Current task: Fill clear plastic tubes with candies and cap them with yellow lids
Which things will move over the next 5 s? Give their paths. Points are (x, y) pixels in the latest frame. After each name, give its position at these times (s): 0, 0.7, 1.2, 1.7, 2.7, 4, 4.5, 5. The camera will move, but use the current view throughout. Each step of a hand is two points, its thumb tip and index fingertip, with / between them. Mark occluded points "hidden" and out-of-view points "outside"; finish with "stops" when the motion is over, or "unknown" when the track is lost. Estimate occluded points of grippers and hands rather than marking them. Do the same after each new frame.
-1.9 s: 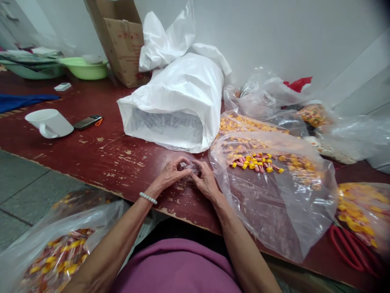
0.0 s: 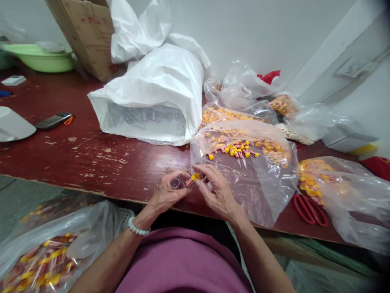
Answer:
bunch of clear plastic tubes: (177, 183) (182, 183) (181, 181) (180, 183) (199, 198) (193, 190) (192, 194) (199, 202)
candy with yellow lid: (194, 177) (193, 182) (192, 180) (190, 181) (205, 199) (203, 189) (204, 192) (206, 202)
candy with yellow lid: (211, 157) (211, 157) (209, 153) hidden hidden (196, 183) (191, 188) (197, 196)
candy with yellow lid: hidden hidden hidden hidden hidden (224, 165) (198, 187) (200, 195)
left hand: (191, 189)/(191, 182) (195, 196)/(191, 185) (193, 191)/(189, 183) (191, 192)/(187, 183) (200, 207)/(206, 203) (202, 199)/(200, 191) (199, 204)/(201, 195) (199, 208)/(203, 203)
right hand: (200, 180)/(192, 168) (218, 154)/(215, 150) (209, 156)/(208, 150) (208, 153)/(207, 149) (196, 163)/(195, 152) (220, 165)/(224, 161) (202, 177)/(200, 174) (197, 164)/(191, 158)

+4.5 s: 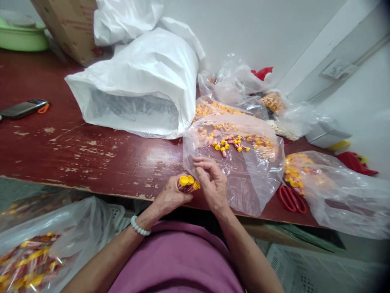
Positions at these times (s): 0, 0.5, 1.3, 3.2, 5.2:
bunch of clear plastic tubes: (185, 187) (191, 195) (179, 187) hidden hidden
candy with yellow lid: (196, 186) (198, 195) hidden hidden hidden
candy with yellow lid: (183, 181) (190, 189) (177, 182) hidden hidden
candy with yellow lid: (190, 180) (193, 189) hidden hidden hidden
right hand: (195, 170)/(193, 167) (190, 157)/(184, 151) (174, 202)/(172, 178) (166, 193)/(165, 184) unknown

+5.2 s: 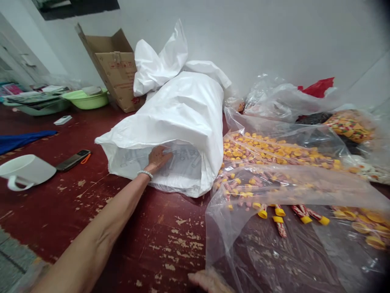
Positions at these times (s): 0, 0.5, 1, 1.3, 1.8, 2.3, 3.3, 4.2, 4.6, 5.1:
bunch of clear plastic tubes: hidden hidden hidden hidden (163, 231) (155, 234) (136, 248) (157, 216) (153, 274) outside
clear plastic tube: hidden hidden (152, 200) (169, 204) stops
left hand: (172, 154)/(170, 149) (182, 177)/(185, 170) (195, 221)/(201, 210) (200, 245)/(206, 214) (151, 241)/(163, 226) (130, 245)/(128, 230) (125, 246)/(133, 232) (162, 222)/(158, 206) (160, 292)/(168, 265) outside/(183, 279)

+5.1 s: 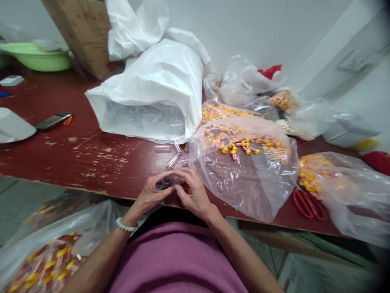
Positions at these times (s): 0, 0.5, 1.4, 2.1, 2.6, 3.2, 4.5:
bunch of clear plastic tubes: (166, 182) (168, 178) (179, 175) (184, 188) (185, 183) stops
candy with yellow lid: hidden (232, 151) (216, 178) (199, 184) (196, 177) stops
candy with yellow lid: hidden hidden (225, 149) (225, 149) (225, 149) (221, 155) (188, 175)
left hand: (176, 187)/(177, 174) (178, 179)/(177, 173) (190, 178)/(187, 173) (194, 194)/(196, 188) (198, 187)/(195, 184) stops
right hand: (179, 187)/(172, 174) (233, 152)/(232, 149) (214, 176)/(213, 173) (205, 188)/(198, 175) (218, 171)/(208, 166) (223, 154)/(220, 153) (233, 148)/(231, 147)

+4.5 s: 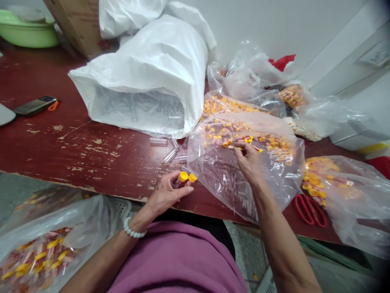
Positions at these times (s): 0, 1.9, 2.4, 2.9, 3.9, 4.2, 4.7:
bunch of clear plastic tubes: (182, 183) (29, 271) hidden hidden hidden hidden hidden
bunch of clear plastic tubes: (170, 155) (170, 155) (170, 155) (171, 159) (180, 161) (179, 167) (176, 171)
left hand: (194, 188)/(190, 184) (42, 251)/(36, 250) (61, 243)/(51, 240) (156, 173)/(162, 162) (172, 161)/(175, 157) (174, 176)/(180, 163) (176, 180)/(180, 167)
right hand: (235, 147)/(232, 145) (152, 220)/(141, 205) (188, 174)/(181, 152) (185, 170)/(182, 159) (185, 167)/(187, 156) (177, 173)/(179, 158) (179, 169)/(182, 158)

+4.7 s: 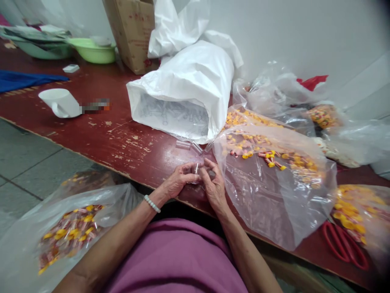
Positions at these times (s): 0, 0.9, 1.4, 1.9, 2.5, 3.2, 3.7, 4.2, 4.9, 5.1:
bunch of clear plastic tubes: (197, 173) (196, 187) (197, 179) (200, 182) (203, 183) (205, 189) (204, 187) (204, 188) (209, 191) (209, 190)
candy with yellow lid: hidden (286, 160) (267, 159) (257, 177) (244, 184) (226, 185) (224, 182) (222, 179) (229, 191) (226, 192)
candy with yellow lid: hidden hidden hidden (251, 169) (251, 169) (251, 169) (251, 169) (244, 167) (221, 185) (219, 185)
left hand: (201, 179)/(205, 168) (203, 180)/(206, 177) (205, 178)/(204, 167) (213, 184)/(211, 175) (218, 193)/(218, 183) (218, 196)/(218, 189) (219, 191)/(217, 185) (218, 188)/(216, 183) (224, 201)/(220, 196) (224, 198)/(220, 196)
right hand: (204, 169)/(206, 160) (227, 184)/(229, 165) (263, 162)/(264, 158) (253, 174)/(252, 168) (229, 184)/(227, 178) (235, 197)/(220, 183) (230, 204)/(216, 183) (246, 168)/(243, 164) (236, 192)/(224, 181) (229, 199)/(215, 190)

